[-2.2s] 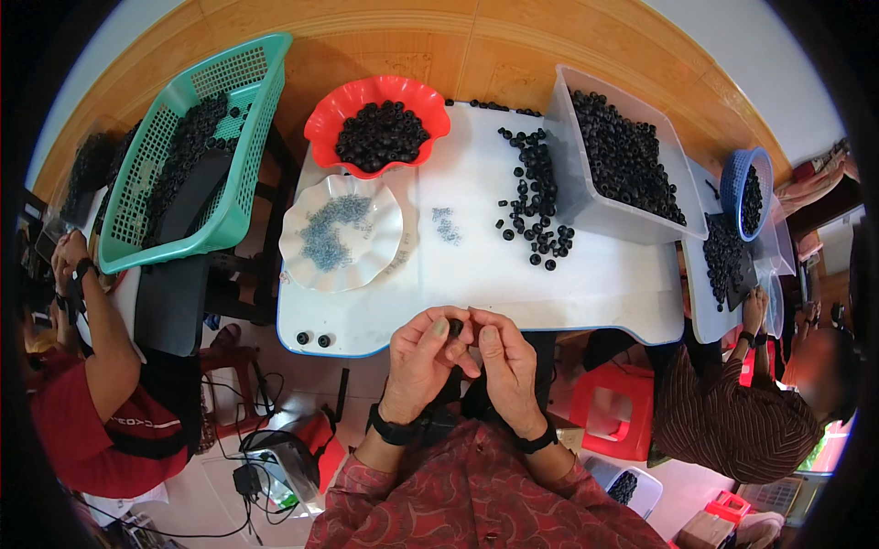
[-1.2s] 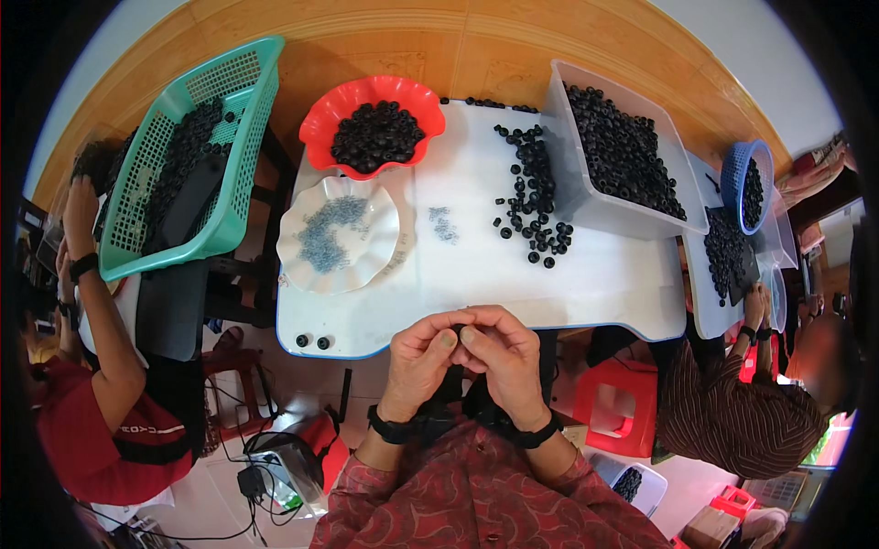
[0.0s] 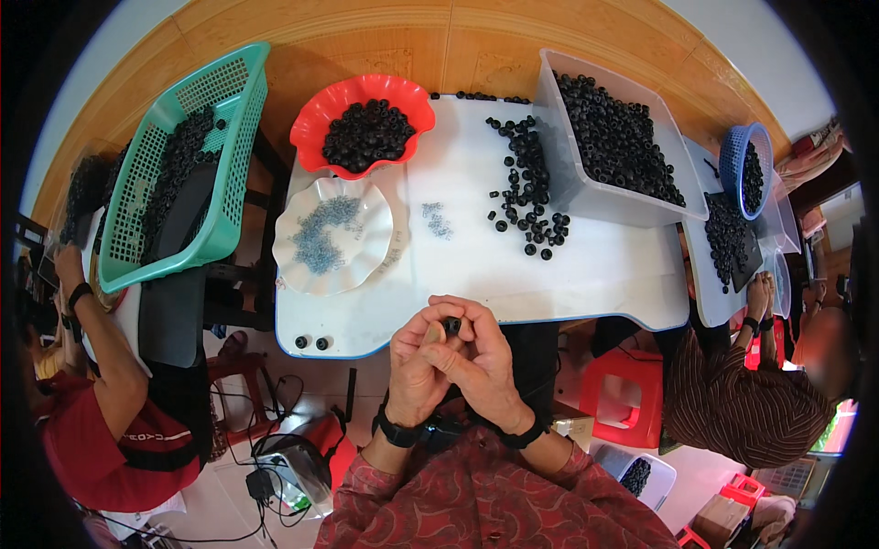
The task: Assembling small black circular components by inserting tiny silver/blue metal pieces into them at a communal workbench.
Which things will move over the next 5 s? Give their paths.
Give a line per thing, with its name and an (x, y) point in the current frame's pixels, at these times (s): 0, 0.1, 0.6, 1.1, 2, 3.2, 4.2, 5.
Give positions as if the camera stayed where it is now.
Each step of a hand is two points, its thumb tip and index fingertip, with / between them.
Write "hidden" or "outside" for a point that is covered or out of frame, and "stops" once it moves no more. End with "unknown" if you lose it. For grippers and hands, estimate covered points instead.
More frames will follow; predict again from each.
black round plastic component: (450, 325) (451, 325) (462, 334) (474, 343) (489, 367) (485, 380) (478, 351) (468, 332)
left hand: (440, 328)/(460, 311) (437, 327)/(459, 311) (447, 330)/(464, 321) (467, 347)/(481, 329) (490, 378)/(490, 354) (473, 387)/(483, 362) (461, 356)/(474, 334) (451, 339)/(462, 316)
right hand: (431, 349)/(444, 303) (433, 348)/(446, 300) (465, 341)/(455, 321) (484, 348)/(478, 334) (504, 371)/(503, 360) (508, 382)/(504, 371) (494, 355)/(491, 344) (480, 334)/(477, 323)

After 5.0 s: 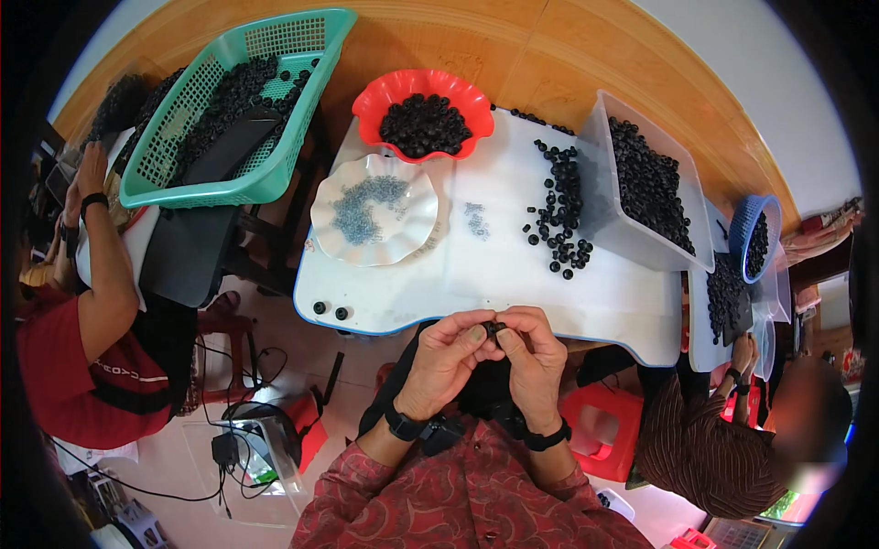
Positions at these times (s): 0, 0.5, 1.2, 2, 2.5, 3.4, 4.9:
black round plastic component: (492, 328) (483, 325) (483, 324) (483, 329) (484, 331) (483, 327) (471, 328)

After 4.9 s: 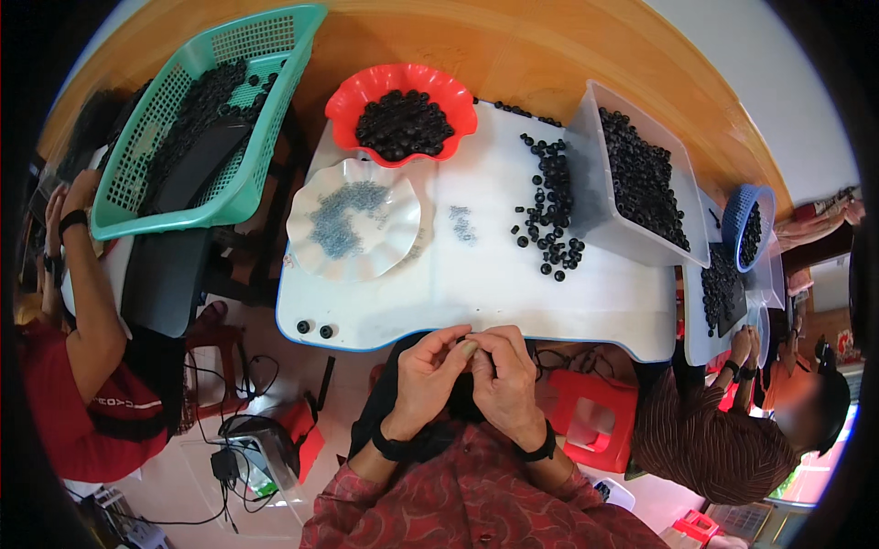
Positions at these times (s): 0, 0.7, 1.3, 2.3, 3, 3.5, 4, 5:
black round plastic component: (463, 339) (452, 337) (442, 335) (478, 334) (462, 266) hidden hidden hidden
left hand: (468, 344)/(468, 327) (449, 342)/(460, 328) (426, 335)/(452, 321) (479, 349)/(478, 319) (458, 266)/(458, 259) (419, 152)/(424, 155) (456, 252)/(452, 245) (467, 255)/(466, 249)
right hand: (480, 348)/(478, 337) (441, 346)/(455, 314) (431, 366)/(459, 320) (490, 337)/(487, 328) (500, 310)/(508, 309) stops

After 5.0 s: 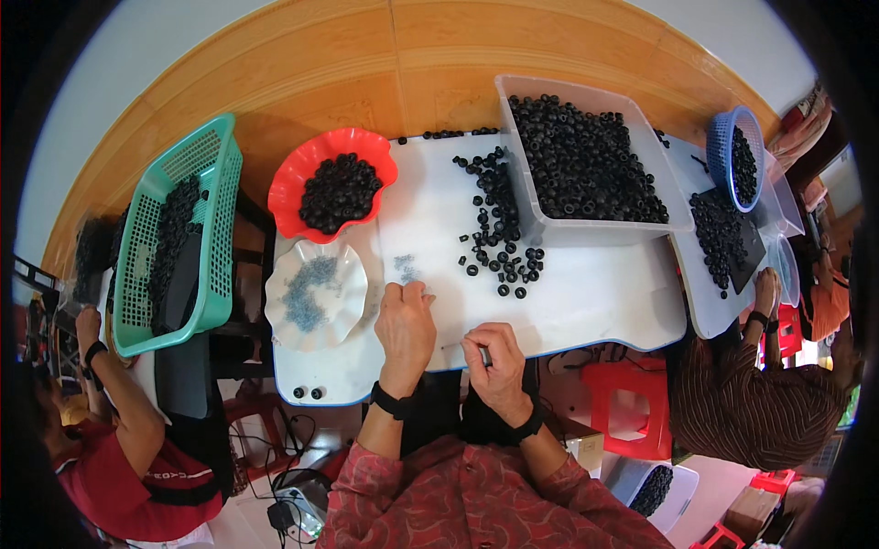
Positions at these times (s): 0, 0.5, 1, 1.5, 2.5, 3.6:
black round plastic component: (471, 270) (471, 270) (471, 270) (471, 270) (472, 278) (443, 332)
thin metal pin: (453, 344) (453, 344) (453, 344) (460, 343) (473, 341) (468, 340)
left hand: (426, 296)/(423, 291) (431, 301)/(425, 296) (427, 296)/(421, 292) (468, 328)/(467, 329) (473, 284)/(469, 271) (434, 333)/(446, 320)

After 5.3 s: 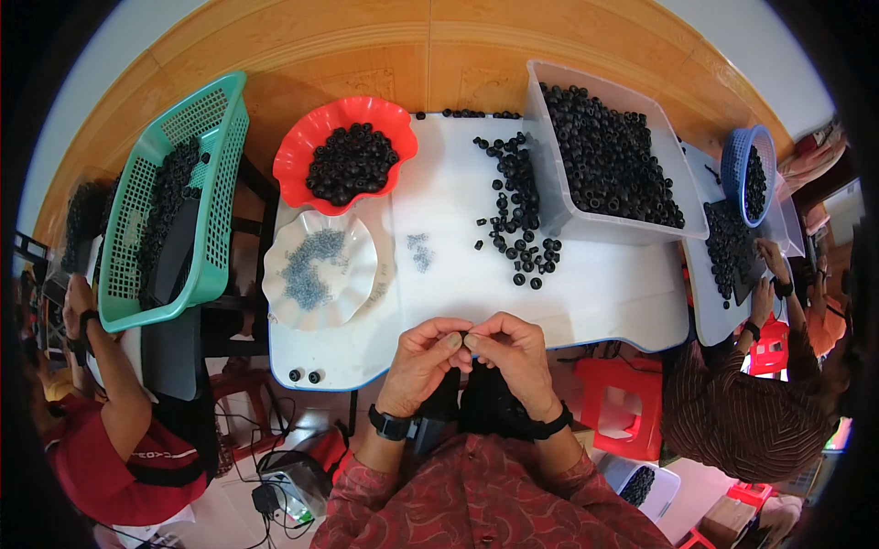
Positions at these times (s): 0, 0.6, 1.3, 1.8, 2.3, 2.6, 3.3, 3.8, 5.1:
black round plastic component: (463, 336) (455, 333) (444, 327) (447, 327) (442, 329) (440, 332) (453, 338) (457, 340) (464, 343)
small black cylindrical insert: (478, 244) (476, 267) (473, 297) (471, 315) (469, 334) (472, 335) stops
left hand: (454, 338)/(467, 325) (444, 333)/(458, 320) (433, 329)/(450, 313) (437, 328)/(450, 311) (431, 330)/(445, 314) (429, 332)/(444, 317) (442, 340)/(456, 324) (445, 342)/(457, 324) (450, 344)/(461, 328)
right hand: (472, 337)/(474, 335) (497, 270)/(482, 242) (478, 305)/(475, 289) (467, 342)/(454, 328) (471, 342)/(464, 319) (476, 341)/(467, 325) (477, 345)/(471, 331) stops

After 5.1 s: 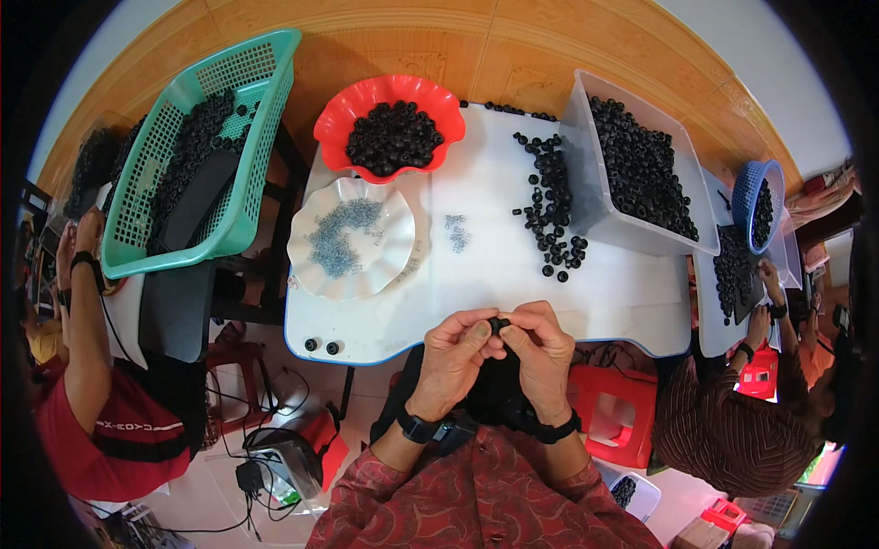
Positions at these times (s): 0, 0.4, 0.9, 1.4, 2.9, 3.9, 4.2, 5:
black round plastic component: (494, 325) (492, 330) hidden hidden (482, 332) (444, 249) hidden hidden
left hand: (481, 325)/(492, 310) (480, 330)/(489, 316) (486, 335)/(490, 320) (484, 331)/(492, 321) (472, 333)/(482, 321) (431, 237)/(448, 238) (386, 162)/(409, 167) (459, 264)/(450, 251)
right hand: (504, 329)/(505, 318) (499, 335)/(501, 321) (496, 340)/(497, 332) (496, 341)/(495, 330) (458, 331)/(468, 309) (505, 307)/(514, 293) stops

